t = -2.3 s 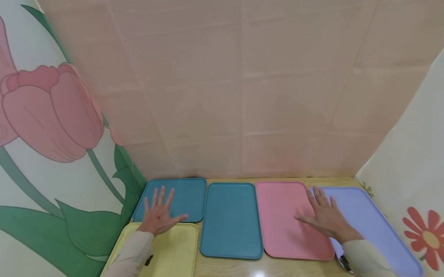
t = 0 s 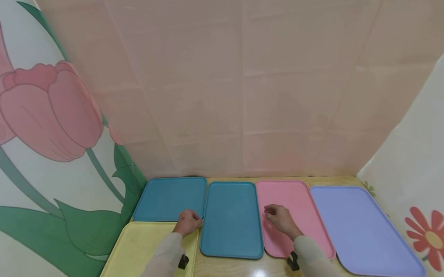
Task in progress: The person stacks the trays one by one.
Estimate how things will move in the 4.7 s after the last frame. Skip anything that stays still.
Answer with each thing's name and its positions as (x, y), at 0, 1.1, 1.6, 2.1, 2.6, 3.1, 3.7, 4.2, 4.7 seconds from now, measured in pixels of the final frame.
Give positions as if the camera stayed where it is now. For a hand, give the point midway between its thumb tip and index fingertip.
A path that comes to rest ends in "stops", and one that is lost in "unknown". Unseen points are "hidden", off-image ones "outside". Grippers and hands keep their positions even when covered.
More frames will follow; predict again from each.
left hand: (209, 222) (211, 221) (211, 221) (212, 220) (209, 222) (209, 220) (209, 220) (212, 219) (218, 217)
right hand: (274, 212) (269, 215) (270, 216) (269, 216) (268, 216) (265, 217) (266, 215) (270, 214) (275, 212)

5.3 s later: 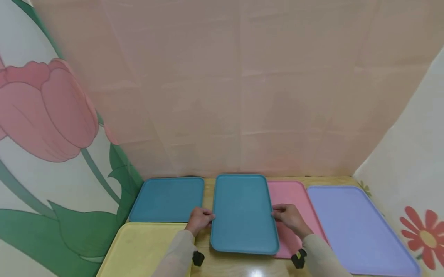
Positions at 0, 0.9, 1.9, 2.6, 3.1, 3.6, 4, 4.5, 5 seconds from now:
teal tray: (243, 212) (253, 211) (261, 212) (266, 212) (270, 212) (273, 212) (275, 211) (280, 212) (284, 211)
left hand: (223, 217) (232, 216) (240, 216) (244, 217) (247, 216) (251, 216) (253, 216) (258, 216) (261, 216)
right hand: (281, 211) (291, 210) (300, 210) (305, 210) (309, 210) (313, 210) (315, 210) (320, 210) (323, 210)

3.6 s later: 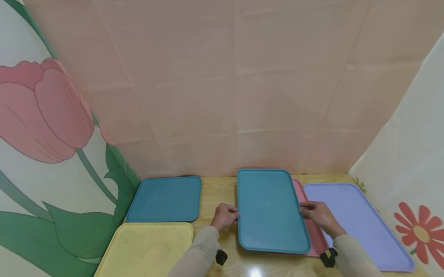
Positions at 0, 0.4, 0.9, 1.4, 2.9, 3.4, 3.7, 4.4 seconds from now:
teal tray: (270, 210) (272, 209) (277, 210) (281, 209) (288, 210) stops
left hand: (248, 214) (251, 214) (255, 214) (259, 215) (267, 215) (268, 216) stops
right hand: (309, 207) (312, 207) (316, 207) (320, 207) (329, 207) stops

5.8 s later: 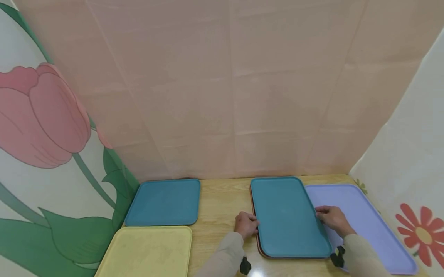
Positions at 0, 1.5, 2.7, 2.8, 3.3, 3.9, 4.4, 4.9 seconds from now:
teal tray: (287, 215) (286, 217) (279, 219) (278, 219) (269, 221) (256, 223) (248, 225) (244, 225)
left hand: (267, 222) (265, 223) (258, 223) (257, 224) (249, 225) (235, 228) (227, 231) (223, 232)
right hand: (326, 213) (324, 215) (317, 217) (315, 217) (307, 218) (294, 221) (285, 222) (281, 222)

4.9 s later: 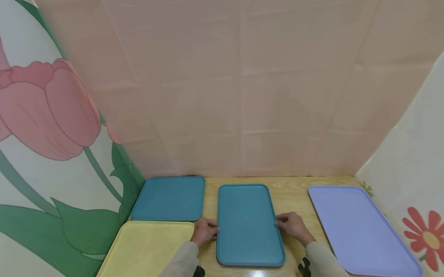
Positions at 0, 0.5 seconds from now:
left hand: (227, 229) (242, 216)
right hand: (285, 222) (305, 215)

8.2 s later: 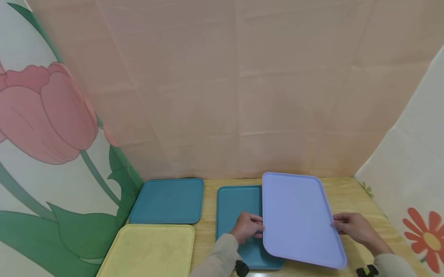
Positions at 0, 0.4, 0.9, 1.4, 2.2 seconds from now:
lavender tray: (298, 218) (293, 217) (287, 216) (281, 216) (271, 217)
left hand: (273, 226) (268, 225) (262, 225) (256, 227) (247, 229)
right hand: (342, 222) (336, 220) (329, 219) (322, 218) (312, 218)

